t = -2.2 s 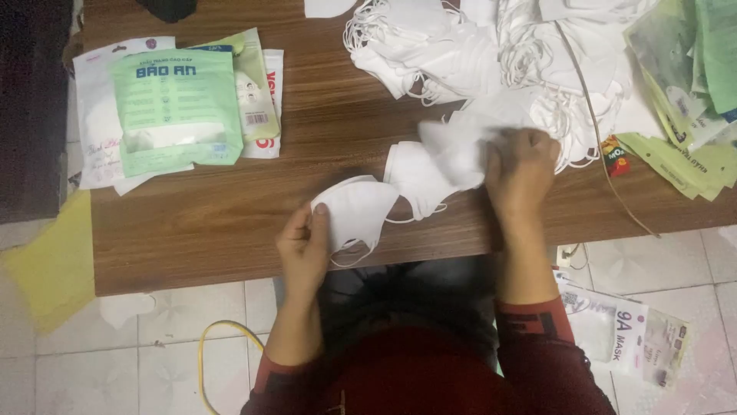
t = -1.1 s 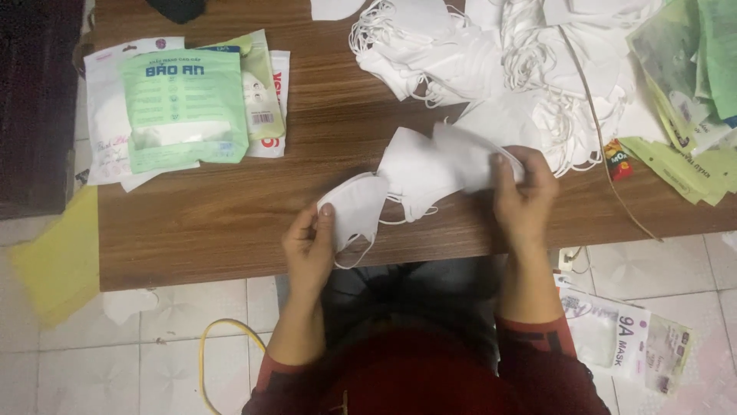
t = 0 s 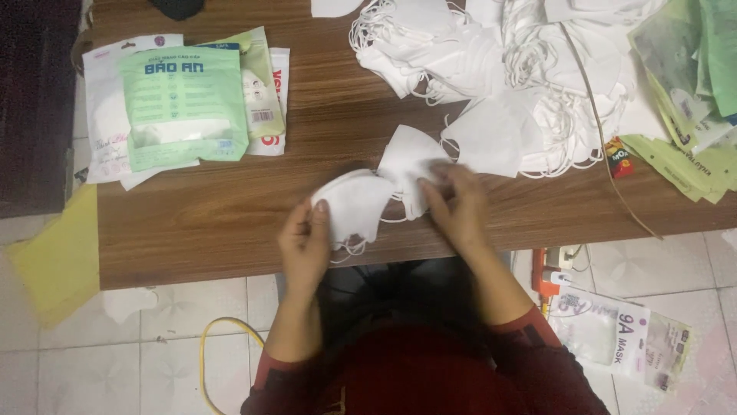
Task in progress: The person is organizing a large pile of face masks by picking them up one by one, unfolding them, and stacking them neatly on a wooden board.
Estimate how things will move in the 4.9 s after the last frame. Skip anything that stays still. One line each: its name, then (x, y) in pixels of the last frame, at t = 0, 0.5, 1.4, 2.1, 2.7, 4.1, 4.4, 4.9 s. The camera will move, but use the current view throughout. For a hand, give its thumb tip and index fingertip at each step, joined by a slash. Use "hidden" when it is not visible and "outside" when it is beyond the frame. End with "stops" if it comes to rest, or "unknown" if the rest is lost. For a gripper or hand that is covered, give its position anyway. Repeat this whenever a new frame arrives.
stack of white face masks: (352, 206) (348, 205) (348, 210) (372, 215) (358, 211) (376, 231) (368, 222) (349, 210)
white face mask: (411, 164) (412, 168) (404, 210) (375, 216) hidden hidden hidden hidden
white face mask: (416, 166) (416, 166) (416, 166) (416, 166) (411, 174) (381, 232) hidden hidden
white face mask: hidden hidden hidden hidden hidden (413, 167) (409, 173) (434, 175)
left hand: (322, 206)/(327, 196) (317, 205)/(320, 195) (327, 205)/(331, 196) (346, 208)/(348, 195) (333, 211)/(345, 198) (355, 215)/(356, 206) (339, 211)/(338, 198) (320, 211)/(325, 198)
right hand: (418, 182)/(428, 169) (442, 175)/(446, 164) (441, 187)/(444, 179) (402, 198)/(404, 193) (424, 177)/(440, 146) (396, 208)/(400, 197) (417, 174)/(433, 157) (446, 171)/(451, 162)

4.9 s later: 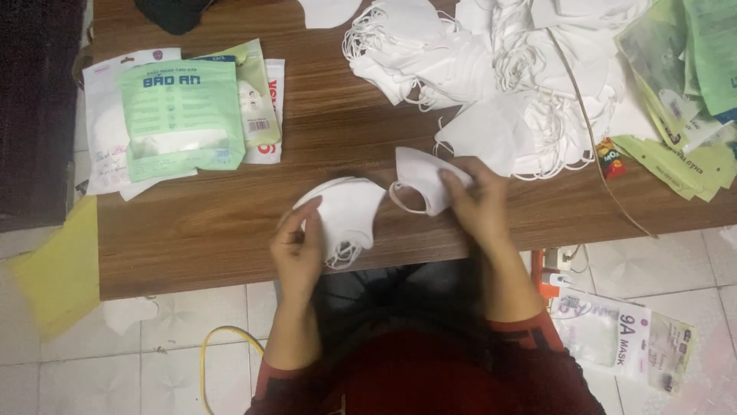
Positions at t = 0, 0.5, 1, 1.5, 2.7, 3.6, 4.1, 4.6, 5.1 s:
stack of white face masks: (346, 214) (379, 225) (371, 223) (367, 218) (383, 204) stops
white face mask: (427, 179) (386, 226) hidden hidden hidden hidden hidden hidden hidden
white face mask: (479, 135) (479, 135) (479, 133) (467, 165) (385, 202) hidden hidden hidden hidden
white face mask: hidden hidden hidden hidden (481, 130) (396, 201) (385, 202) hidden hidden
white face mask: hidden hidden hidden hidden hidden (485, 134) (483, 132) (479, 154) (382, 205)
left hand: (317, 216)/(321, 203) (356, 215)/(354, 206) (338, 208)/(342, 205) (331, 204)/(337, 202) (345, 188)/(349, 184) (360, 192)/(363, 184) (354, 192)/(345, 164) (363, 192)/(365, 182) (354, 189)/(357, 189)
right hand: (440, 175)/(444, 166) (397, 211)/(401, 204) (491, 153)/(517, 130) (495, 160)/(499, 153) (507, 144)/(525, 130) (435, 183)/(436, 178) (505, 150)/(534, 123) (519, 152)/(528, 149) (415, 185)/(421, 173)

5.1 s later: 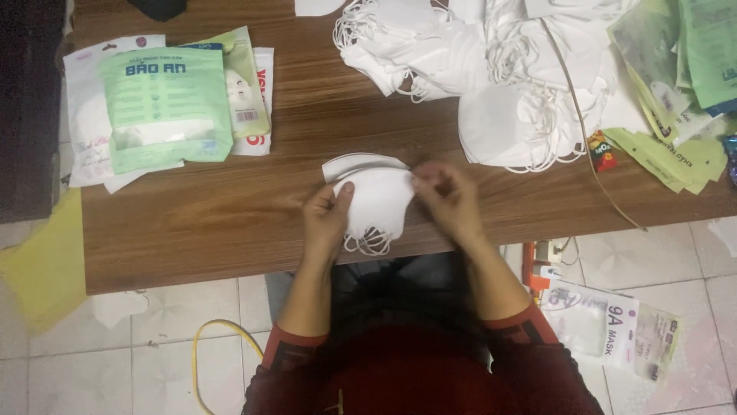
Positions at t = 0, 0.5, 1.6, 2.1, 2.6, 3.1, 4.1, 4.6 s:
stack of white face masks: (373, 198) (373, 199) (373, 196) (374, 197) (370, 197) (374, 190) stops
white face mask: (493, 127) (491, 122) (441, 166) (439, 168) (443, 170) (458, 173) (457, 156) (444, 158)
left hand: (348, 185)/(352, 186) (349, 186)/(349, 184) (351, 187)/(351, 177) (352, 189)/(355, 178) (350, 190)/(352, 179) (352, 182)/(353, 171) (343, 169)/(346, 157) (356, 183)/(360, 171)
right hand: (410, 182)/(416, 170) (485, 158)/(486, 148) (460, 171)/(488, 143) (460, 163)/(472, 147) (476, 165)/(483, 165) (499, 150)/(503, 153) (480, 165)/(504, 135) (472, 169)/(483, 171)

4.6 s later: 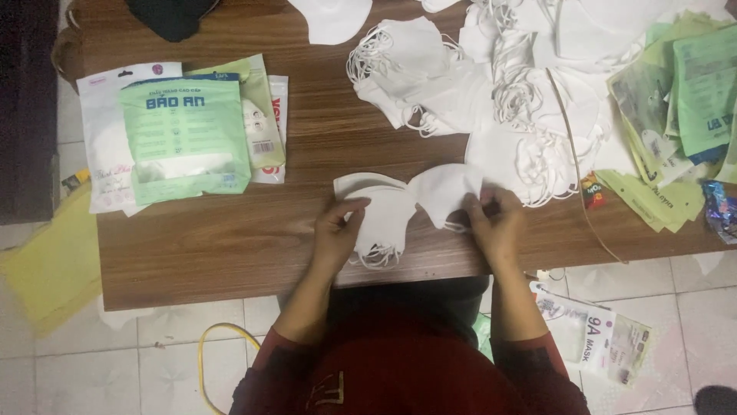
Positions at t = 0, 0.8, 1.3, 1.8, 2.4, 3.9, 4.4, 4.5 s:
white face mask: (444, 191) (385, 205) hidden hidden hidden hidden hidden hidden
white face mask: (493, 152) (493, 152) (500, 156) (500, 155) (460, 179) (401, 202) (415, 189) (407, 193)
left hand: (363, 211)/(367, 201) (360, 201)/(367, 198) (353, 196)/(360, 195) (361, 200)/(365, 198) (361, 202)/(366, 190) (351, 200)/(359, 193) stops
right hand: (470, 200)/(479, 202) (406, 216)/(410, 202) (489, 199)/(488, 176) (486, 185)/(487, 181) (454, 179)/(466, 165) (426, 201)/(423, 204) (445, 191)/(447, 194) (437, 193)/(436, 197)

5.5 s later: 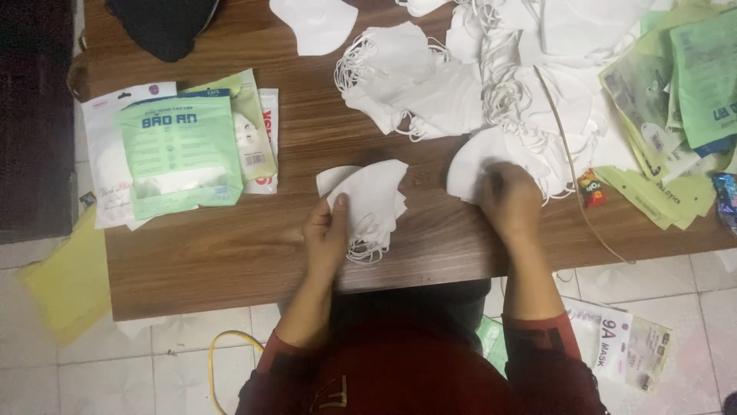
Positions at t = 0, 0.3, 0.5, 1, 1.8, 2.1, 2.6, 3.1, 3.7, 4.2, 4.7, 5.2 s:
stack of white face masks: (370, 205) (379, 205) (391, 206) (395, 205) (306, 193) (326, 199) (350, 204) (355, 204) (358, 205) (369, 212) (355, 207) (365, 207)
bundle of white face masks: hidden (337, 193) (337, 193) (337, 193) (357, 205) (410, 177) (429, 176) stops
white face mask: (474, 165) (423, 192) (396, 200) (400, 200) hidden hidden hidden hidden hidden hidden hidden hidden
white face mask: hidden hidden hidden hidden hidden hidden (444, 166) (460, 173) (445, 180) (377, 210) hidden hidden
left hand: (342, 201)/(348, 190) (362, 202)/(369, 194) (366, 209)/(375, 200) (365, 210)/(377, 203) (285, 196)/(291, 183) (294, 198)/(298, 187) (320, 201)/(325, 195) (325, 205)/(329, 195) (329, 205)/(333, 195) (339, 208)/(348, 203) (330, 204)/(313, 181) (336, 208)/(346, 195)
right hand: (485, 182)/(488, 172) (434, 197)/(436, 192) (401, 211)/(401, 208) (398, 212)/(398, 208) (362, 206)/(378, 163) (429, 177)/(444, 149) (460, 173)/(474, 160) (483, 168)/(501, 142) (479, 165)/(501, 141) (403, 190)/(412, 173) (443, 179)/(471, 149) (447, 187)/(478, 154)

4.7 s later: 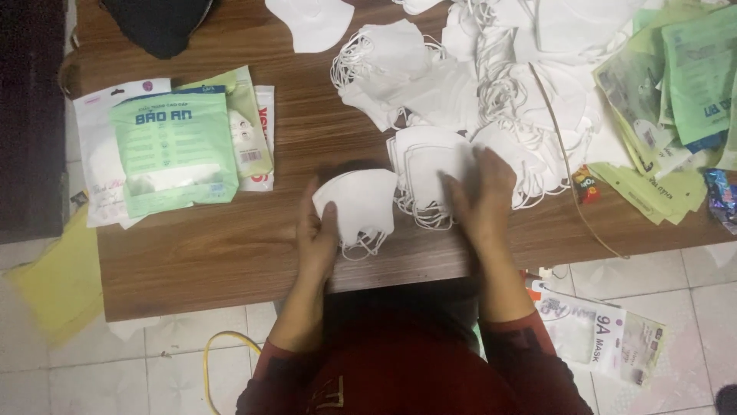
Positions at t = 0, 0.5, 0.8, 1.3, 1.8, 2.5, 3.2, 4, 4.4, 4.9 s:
stack of white face masks: (358, 205) (367, 205) (364, 208) (362, 211) (368, 217) (370, 218) (363, 218) (374, 218) stops
white face mask: (435, 173) (442, 173) (443, 175) (405, 207) (372, 216) hidden hidden hidden hidden hidden
white face mask: hidden hidden hidden (443, 165) (443, 165) (442, 172) (418, 205) (378, 216) hidden hidden
left hand: (333, 202)/(316, 179) (339, 206)/(349, 193) (346, 208)/(349, 196) (348, 206)/(353, 198) (339, 207)/(345, 202) (338, 208)/(344, 203) (338, 208)/(344, 202) (341, 207)/(348, 204) stops
right hand: (445, 178)/(474, 148) (449, 186)/(480, 153) (465, 182)/(477, 166) (431, 191)/(436, 184) (442, 183)/(463, 160) (454, 186)/(482, 158) (438, 186)/(441, 178) (428, 192)/(435, 173) (455, 182)/(474, 156) (457, 178)/(470, 163)

